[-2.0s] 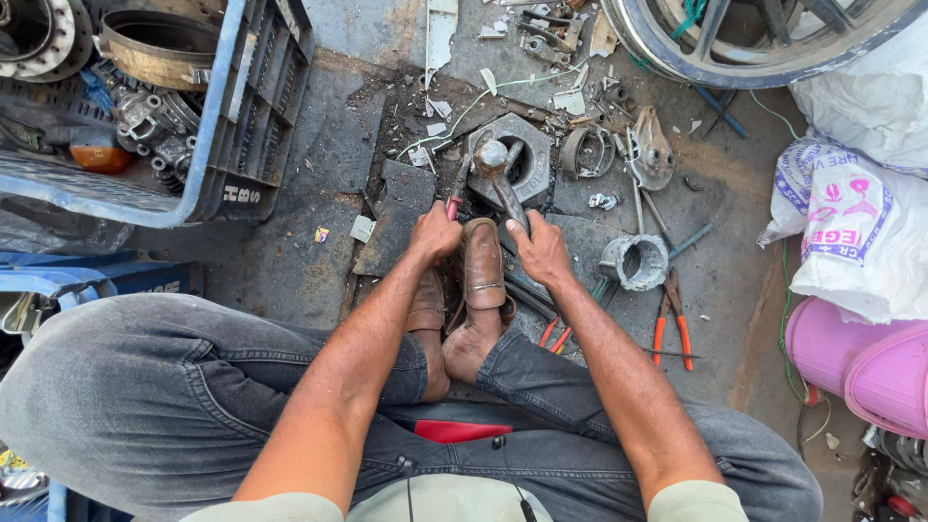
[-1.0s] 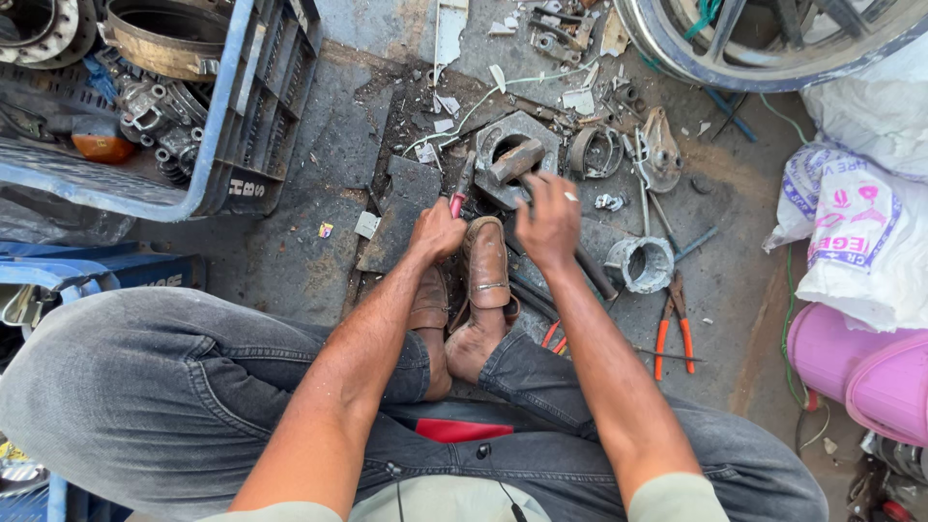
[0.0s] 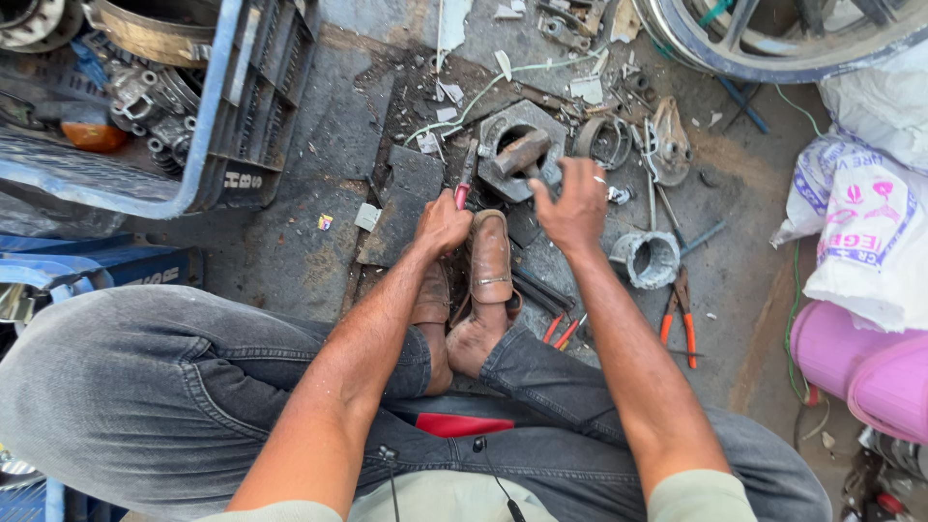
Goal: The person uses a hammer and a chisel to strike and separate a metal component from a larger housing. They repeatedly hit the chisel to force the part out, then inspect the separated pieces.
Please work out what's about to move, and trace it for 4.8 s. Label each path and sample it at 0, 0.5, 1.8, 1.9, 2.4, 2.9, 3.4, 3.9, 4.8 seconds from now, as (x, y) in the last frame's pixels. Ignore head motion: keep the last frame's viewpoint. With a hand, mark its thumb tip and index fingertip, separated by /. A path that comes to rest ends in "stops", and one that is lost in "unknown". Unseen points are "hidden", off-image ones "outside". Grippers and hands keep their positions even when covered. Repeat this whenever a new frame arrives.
steel hammer: (532, 173) (541, 186) (520, 174) (535, 177) (534, 173) (542, 156) (585, 127) (598, 107) (559, 197)
left hand: (460, 212)/(451, 202) (461, 207)/(453, 196) (473, 210)/(461, 193) (471, 201)/(463, 185) (482, 216)/(464, 205) stops
right hand: (530, 183)/(558, 166) (540, 236)/(549, 232) (540, 210)/(562, 213) (542, 206)/(562, 215) (542, 215)/(555, 216) (542, 210)/(555, 217) (567, 203)/(570, 207) (578, 201)/(583, 200) (549, 223)/(567, 236)

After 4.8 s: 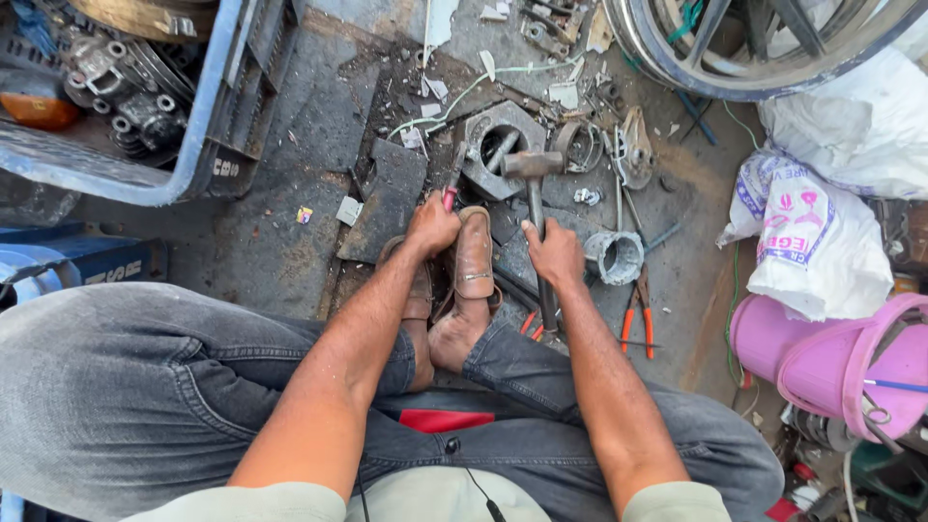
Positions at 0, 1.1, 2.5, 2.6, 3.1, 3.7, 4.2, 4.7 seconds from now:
steel hammer: (535, 196) (532, 224) (532, 224) (532, 224) (532, 224) (532, 224) (532, 224) (513, 217)
red-handled pliers: (452, 183) (451, 192) (551, 206) (559, 166) outside (437, 132) (396, 172) (374, 180)
left hand: (453, 211)/(441, 200) (451, 214)/(441, 194) (542, 245)/(544, 234) (554, 193)/(548, 199) (522, 2)/outside (418, 181)/(384, 158) (394, 228)/(359, 204) (374, 232)/(338, 211)
right hand: (525, 220)/(541, 234) (553, 157)/(564, 140) (648, 248)/(651, 235) (642, 247)/(647, 232) (613, 247)/(615, 233) (639, 241)/(636, 230) (556, 256)/(559, 230) (512, 275)/(521, 253)

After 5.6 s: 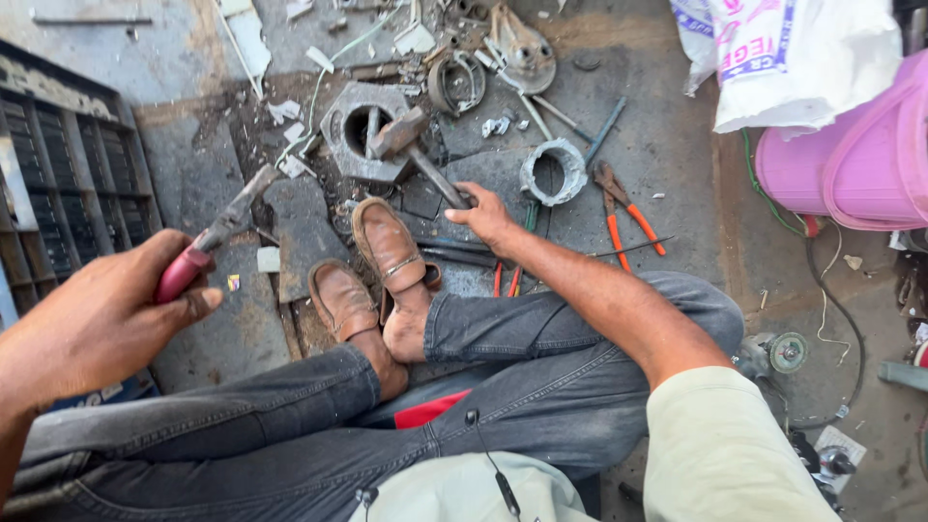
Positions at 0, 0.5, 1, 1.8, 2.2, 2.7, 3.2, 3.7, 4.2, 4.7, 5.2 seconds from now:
steel hammer: (426, 164) (458, 190) (460, 199) (412, 205) stops
red-handled pliers: (212, 238) (169, 258) (154, 282) (159, 312) (173, 264) (203, 258) (171, 254) (175, 257) (167, 253) (173, 252) (238, 216)
aluminium brake cover plate: (521, 54) (521, 54) (521, 54) (517, 40) (533, 47) (435, 90) (361, 132) stops
left hand: (219, 296)/(182, 285) (194, 311)/(167, 277) (175, 332)/(157, 293) (186, 348)/(164, 304) (180, 310)/(159, 291) (196, 309)/(158, 307) (168, 304)/(138, 298) (168, 308)/(139, 302) (166, 304)/(134, 295) (167, 303)/(133, 297) (214, 262)/(220, 252)
right hand: (447, 215)/(450, 184) (475, 215)/(497, 220) (479, 225)/(504, 222) (506, 92)/(525, 58) (556, 44)/(569, 36) (458, 70)/(468, 62) (396, 169)/(390, 159) (400, 165)/(398, 161) (396, 175)/(392, 161) (411, 185)/(403, 160) (405, 194)/(400, 156)

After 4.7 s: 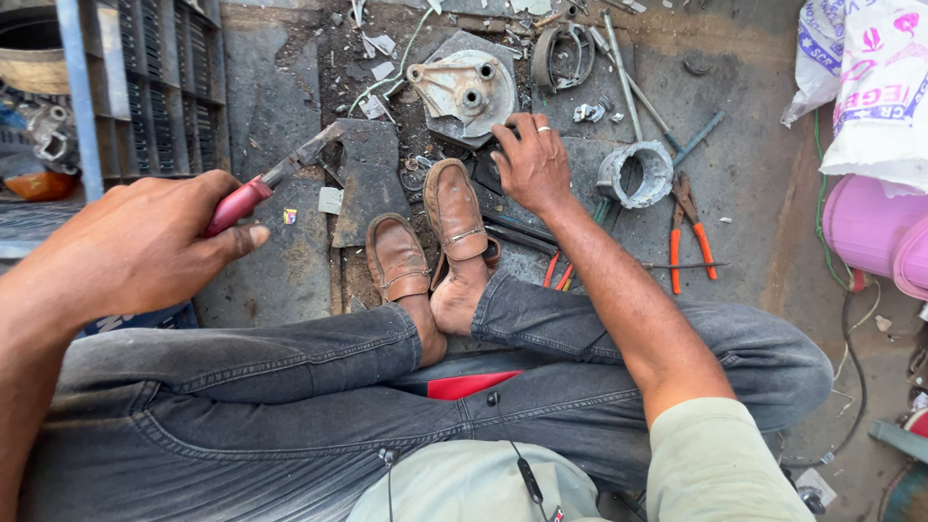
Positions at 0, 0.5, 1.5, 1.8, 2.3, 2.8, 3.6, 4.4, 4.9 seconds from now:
red-handled pliers: (270, 180) (319, 150) (367, 132) (361, 131) (319, 133) (181, 118) (119, 40) (33, 16) (60, 27)
left hand: (259, 233)/(219, 218) (287, 194)/(291, 184) (357, 181)/(363, 160) (352, 178)/(361, 158) (318, 167)/(316, 165) (173, 192)/(186, 172) (130, 131)/(152, 100) (82, 107)/(92, 76) (89, 112)/(99, 77)
right hand: (496, 158)/(496, 129) (485, 164)/(492, 124) (485, 142)/(495, 132) (484, 141)/(495, 132) (476, 138)/(485, 134) (359, 188)/(345, 158) (380, 112)/(390, 103) outside (373, 91)/(358, 72)

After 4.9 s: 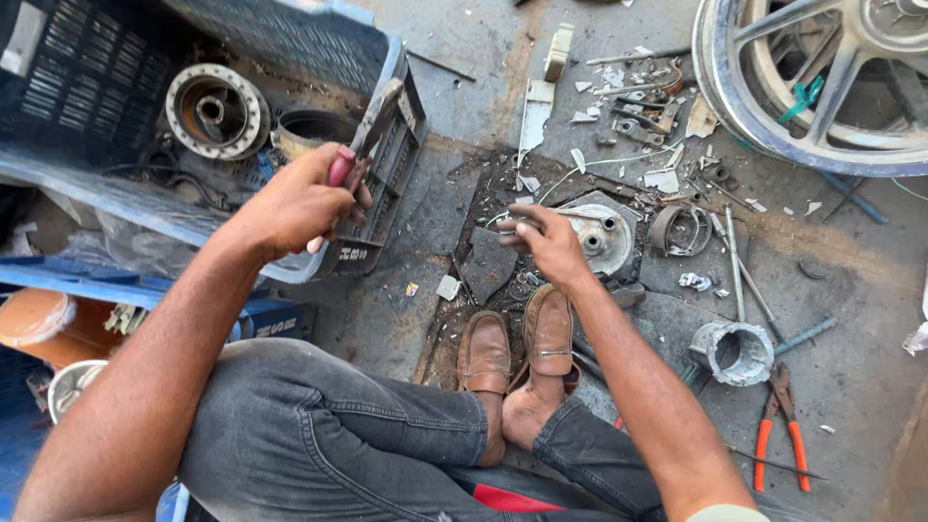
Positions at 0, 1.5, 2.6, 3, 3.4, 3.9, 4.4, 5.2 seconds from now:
red-handled pliers: (355, 152) (348, 151) (331, 132) (356, 133) (387, 167) (487, 228) (507, 249) (512, 245)
left hand: (345, 203)/(359, 183) (343, 199)/(358, 185) (332, 185)/(344, 168) (356, 183)/(366, 161) (386, 211)/(387, 189) (487, 243)/(495, 236) (512, 278)/(515, 263) (498, 279)/(510, 265)
right hand: (517, 224)/(509, 207) (478, 245)/(481, 225) (468, 135)/(460, 82) (620, 320)/(616, 309) (640, 343)/(623, 322) (618, 348)/(616, 317) stops

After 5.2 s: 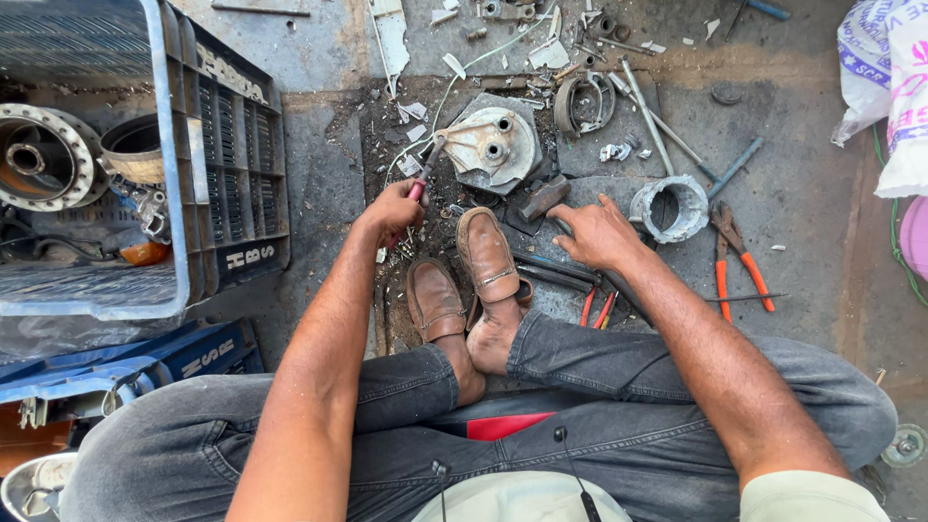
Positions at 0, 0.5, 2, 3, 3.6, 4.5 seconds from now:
steel hammer: (555, 212) (555, 212) (572, 213) (512, 144) outside (528, 149)
red-handled pliers: (422, 180) (423, 177) (432, 179) (439, 180) (448, 170) (454, 177)
left hand: (422, 220)/(428, 200) (422, 213)/(428, 198) (428, 205)/(429, 194) (440, 203)/(437, 193) (449, 197)/(446, 192) (456, 199)/(449, 200)
right hand: (558, 242)/(551, 213) (558, 243)/(553, 217) (614, 238)/(624, 222) (568, 195)/(580, 200) outside (594, 191)/(608, 204)

